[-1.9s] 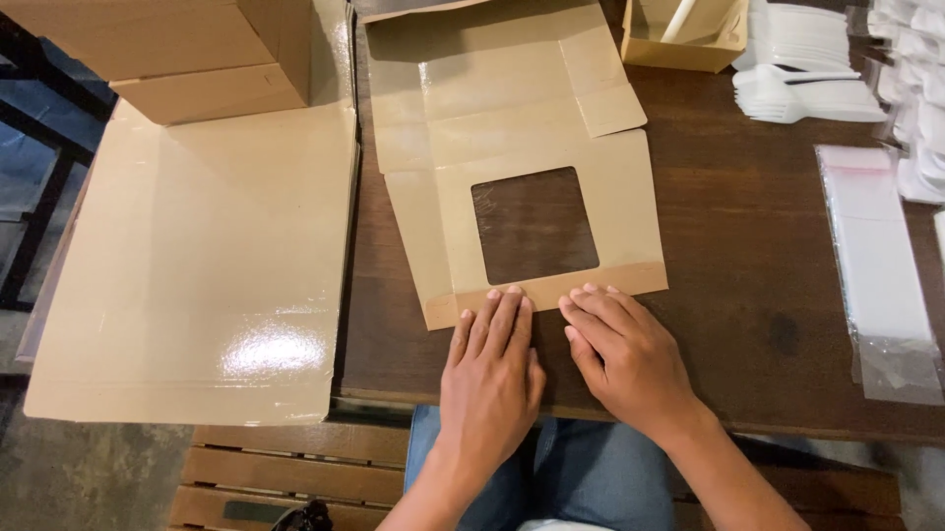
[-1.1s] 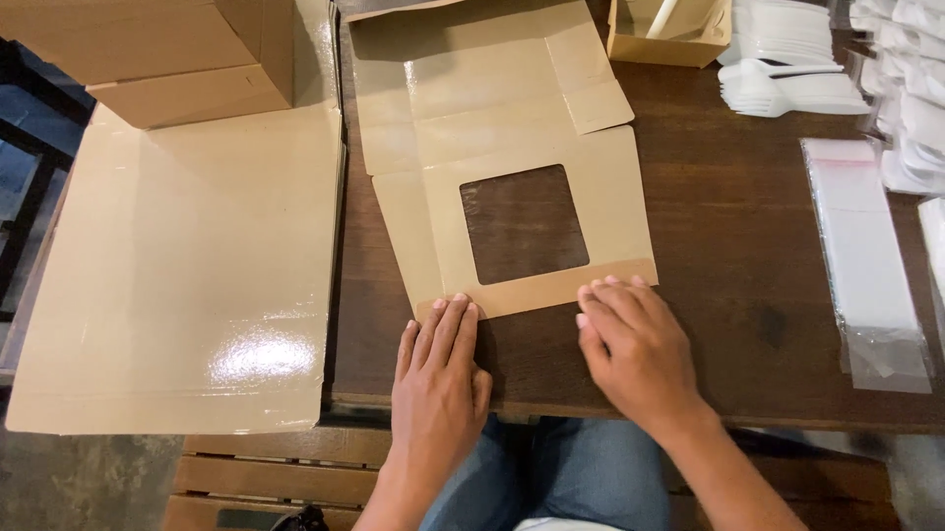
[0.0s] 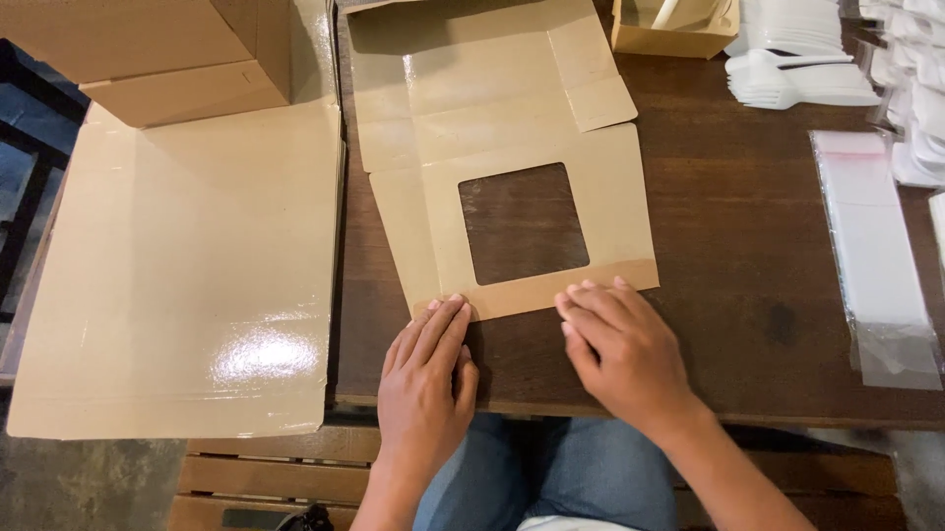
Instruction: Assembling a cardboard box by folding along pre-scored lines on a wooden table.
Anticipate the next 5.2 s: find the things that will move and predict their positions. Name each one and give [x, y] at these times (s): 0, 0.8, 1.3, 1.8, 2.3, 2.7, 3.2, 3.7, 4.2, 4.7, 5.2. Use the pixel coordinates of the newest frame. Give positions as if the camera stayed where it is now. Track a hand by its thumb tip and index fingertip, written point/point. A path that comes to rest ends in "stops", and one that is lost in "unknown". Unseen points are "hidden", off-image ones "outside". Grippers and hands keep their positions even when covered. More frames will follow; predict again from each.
left hand: [461, 352]/[467, 308] [463, 352]/[466, 308] [456, 349]/[457, 309] [448, 345]/[451, 312] [455, 344]/[459, 306] [457, 342]/[461, 305] [454, 343]/[458, 306] [457, 346]/[448, 308] [448, 349]/[461, 310] [451, 351]/[465, 314] [541, 348]/[523, 295]
right hand: [570, 323]/[556, 300] [586, 324]/[577, 299] [476, 343]/[464, 316] [470, 335]/[456, 311] [585, 312]/[573, 286] [625, 306]/[618, 282] [539, 321]/[532, 294] [449, 343]/[446, 316] [490, 330]/[485, 308] [590, 310]/[580, 293] [629, 302]/[616, 284]

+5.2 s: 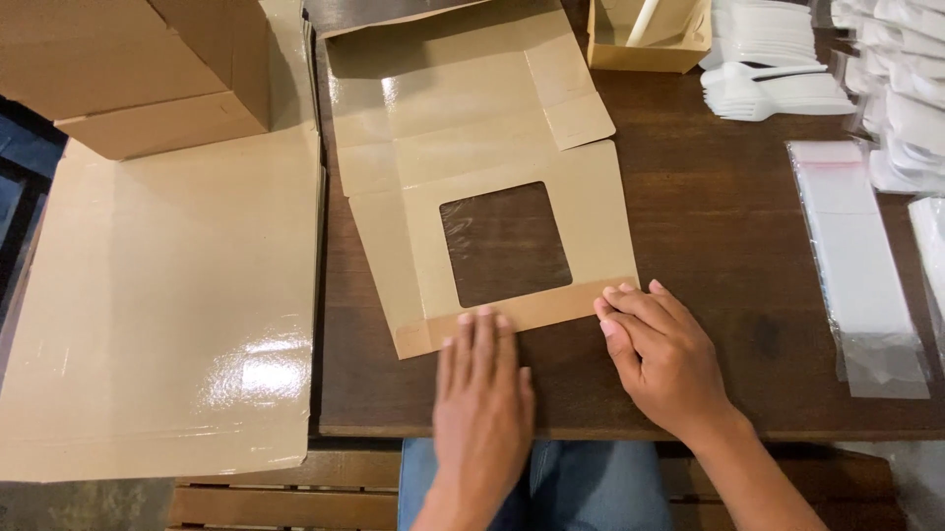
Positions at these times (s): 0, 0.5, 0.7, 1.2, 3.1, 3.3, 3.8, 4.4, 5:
left hand: [526, 370]/[506, 318] [607, 362]/[586, 301] [578, 373]/[553, 309] [495, 391]/[453, 327] [461, 388]/[419, 329] [461, 388]/[420, 329] [550, 371]/[510, 311] [597, 374]/[565, 309] [458, 379]/[442, 334]
right hand: [611, 321]/[598, 303] [615, 323]/[599, 302] [614, 323]/[598, 302] [610, 327]/[599, 303] [544, 343]/[538, 309] [590, 334]/[583, 302] [604, 332]/[591, 300] [608, 334]/[596, 300] [610, 332]/[603, 302]

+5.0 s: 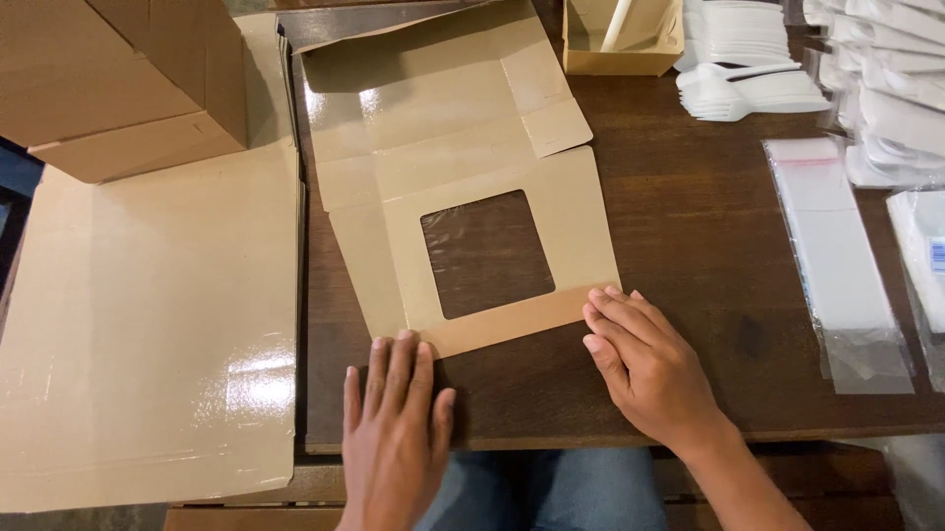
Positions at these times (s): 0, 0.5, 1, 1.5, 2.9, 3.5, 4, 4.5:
left hand: [443, 391]/[426, 347] [422, 382]/[423, 347] stops
right hand: [593, 338]/[586, 308] [532, 352]/[535, 321] [419, 389]/[421, 348] [463, 373]/[453, 344] [426, 385]/[424, 352] [555, 348]/[542, 322] [602, 326]/[599, 304] [478, 366]/[477, 338]

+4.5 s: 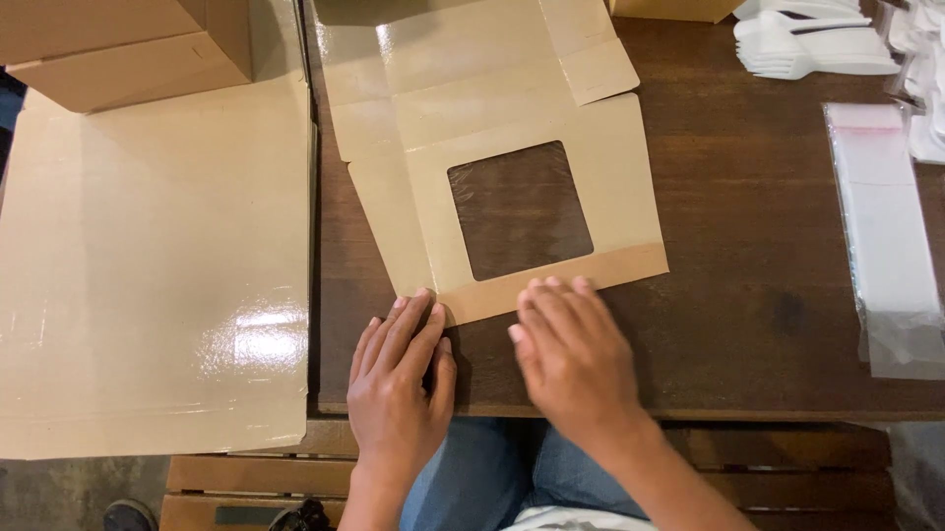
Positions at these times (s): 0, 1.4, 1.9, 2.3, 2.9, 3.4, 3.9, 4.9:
cardboard box blank with window: [490, 134] [500, 129] [501, 131] [500, 132] [501, 146] [513, 177] [510, 178] [511, 238]
left hand: [440, 345]/[444, 308] [545, 352]/[526, 294] [637, 337]/[623, 274] [533, 353]/[511, 290] [504, 414]/[468, 331] [484, 414]/[473, 364] [480, 414]/[465, 364] [466, 467]/[469, 456]
right hand: [506, 331]/[505, 301] [639, 294]/[633, 264] [649, 294]/[636, 265] [646, 295]/[636, 263] [647, 332]/[643, 279] [553, 439]/[571, 348] [491, 452]/[493, 366] [662, 431]/[664, 375]

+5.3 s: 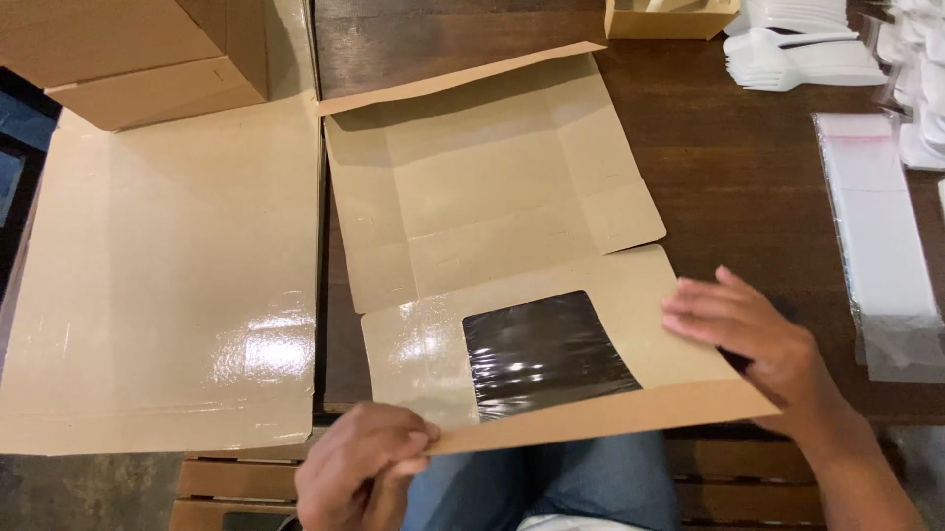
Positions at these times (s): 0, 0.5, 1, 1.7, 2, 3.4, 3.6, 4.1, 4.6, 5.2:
cardboard box blank with window: [509, 265] [503, 193] [491, 166] [476, 172] stops
left hand: [413, 446]/[421, 437] [347, 212]/[312, 176] [384, 227]/[310, 186] [405, 240]/[358, 202] [409, 247]/[407, 214] [512, 291]/[488, 233] [508, 306]/[493, 246] [452, 317]/[418, 259] [449, 319]/[404, 264] [416, 325]/[397, 270]
right hand: [693, 376]/[665, 317] [637, 246]/[650, 249] [614, 212]/[644, 228] [602, 223]/[593, 189] [591, 231]/[592, 190] [500, 329]/[496, 249] [516, 332]/[511, 255] [601, 295]/[612, 238] [516, 307]/[526, 262] [403, 338]/[408, 294]

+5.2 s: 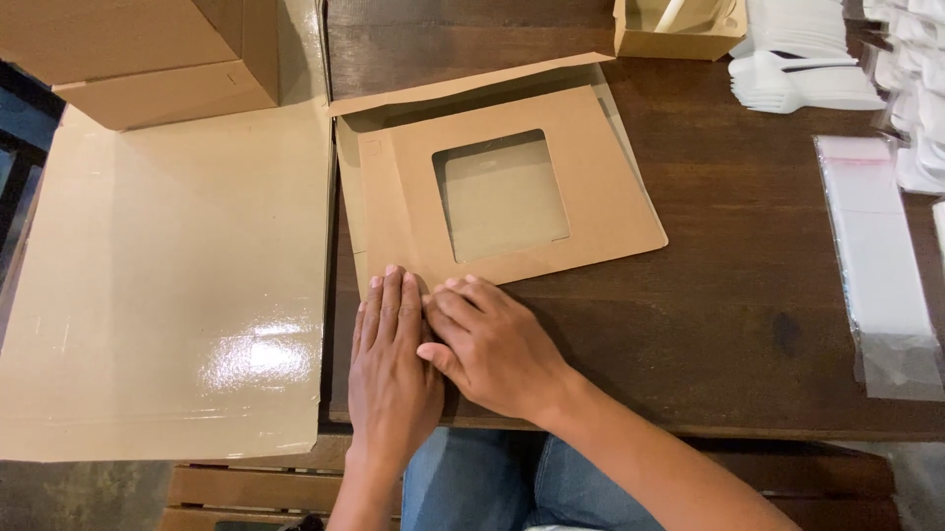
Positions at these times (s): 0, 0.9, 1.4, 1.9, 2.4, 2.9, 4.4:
left hand: [427, 334]/[408, 278] [444, 332]/[429, 277] [483, 327]/[441, 274] [609, 318]/[583, 258] [625, 316]/[606, 253] [537, 327]/[505, 265] [432, 332]/[412, 278]
right hand: [416, 348]/[420, 303] [565, 302]/[553, 275] [621, 283]/[609, 259] [613, 288]/[608, 265] [616, 291]/[611, 256] [622, 287]/[610, 257] [424, 340]/[426, 298]

